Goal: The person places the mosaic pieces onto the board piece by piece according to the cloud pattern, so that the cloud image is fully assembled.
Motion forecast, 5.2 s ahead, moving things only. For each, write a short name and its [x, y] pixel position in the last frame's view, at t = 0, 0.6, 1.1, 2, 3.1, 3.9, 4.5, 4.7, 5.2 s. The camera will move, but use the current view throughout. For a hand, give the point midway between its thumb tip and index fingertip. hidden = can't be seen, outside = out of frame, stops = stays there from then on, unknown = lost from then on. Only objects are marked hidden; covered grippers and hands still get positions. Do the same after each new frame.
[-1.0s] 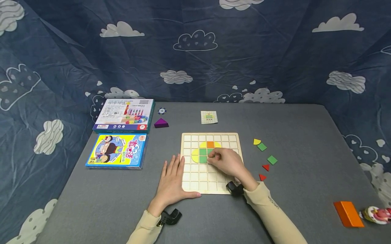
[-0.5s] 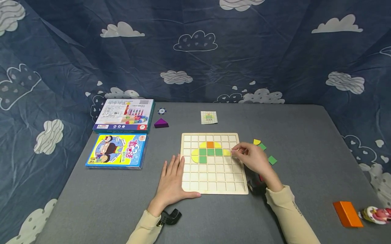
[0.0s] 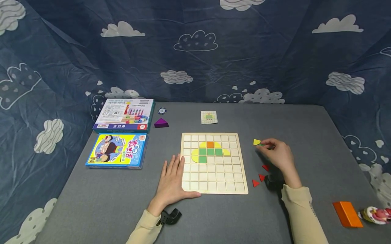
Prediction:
green square tile: [261, 146] [261, 146] [261, 147] [253, 149] [214, 159] stops
right hand: [264, 145] [268, 147] [267, 149] [260, 148] [221, 158] stops

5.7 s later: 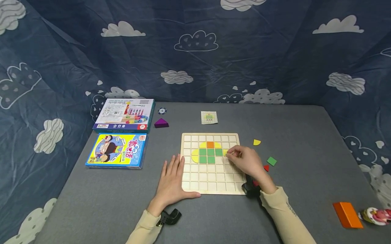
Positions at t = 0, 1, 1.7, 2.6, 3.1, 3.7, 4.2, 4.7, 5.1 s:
green square tile: [271, 161] [272, 159] [272, 160] [259, 157] [234, 158] [222, 160] stops
right hand: [232, 154] [273, 157] [275, 159] [264, 156] [241, 158] [229, 158] [227, 158] stops

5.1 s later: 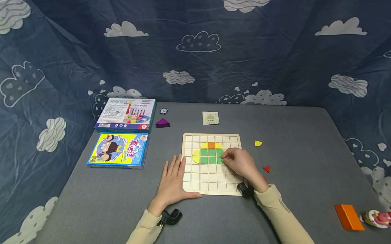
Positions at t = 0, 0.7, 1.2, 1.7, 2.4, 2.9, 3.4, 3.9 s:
yellow quarter-circle tile: [258, 144] [258, 144] [258, 144] [258, 144] [258, 144] [254, 146] [250, 147] [241, 152]
right hand: [227, 159] [230, 159] [249, 151] [264, 144] [263, 144] [261, 146] [257, 147] [247, 149]

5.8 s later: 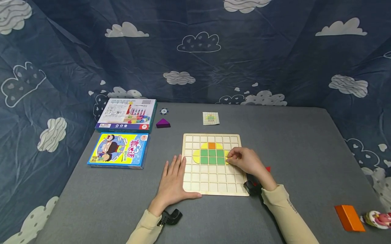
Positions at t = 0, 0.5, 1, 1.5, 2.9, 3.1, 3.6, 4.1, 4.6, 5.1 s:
red triangle tile: [256, 185] [256, 185] [256, 185] [256, 185] [256, 182] [256, 180] [256, 180] [257, 182] [254, 180] [243, 173]
right hand: [233, 159] [234, 161] [234, 161] [245, 157] [259, 181] [260, 180] [259, 180] [260, 181] [257, 180] [245, 175]

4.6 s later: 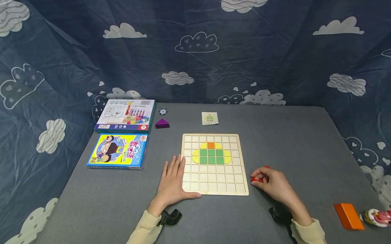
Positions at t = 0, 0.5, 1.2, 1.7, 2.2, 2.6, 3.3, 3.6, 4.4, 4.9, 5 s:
red triangle tile: [254, 179] [242, 173] [216, 167] [205, 168] stops
right hand: [257, 179] [244, 174] [219, 168] [211, 168] [210, 168] [209, 168] [209, 168] [210, 168] [243, 167] [264, 173] [265, 175]

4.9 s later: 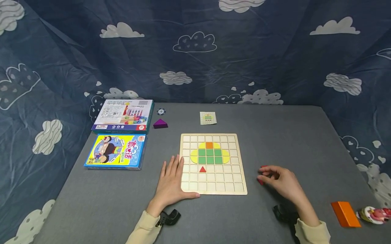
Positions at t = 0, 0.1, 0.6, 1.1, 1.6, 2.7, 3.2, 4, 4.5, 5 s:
red triangle tile: [261, 181] [261, 181] [261, 181] [261, 180] [262, 180] [234, 174] [218, 167] [210, 170] stops
right hand: [263, 173] [264, 174] [265, 179] [265, 180] [266, 180] [238, 175] [224, 168] [216, 169] stops

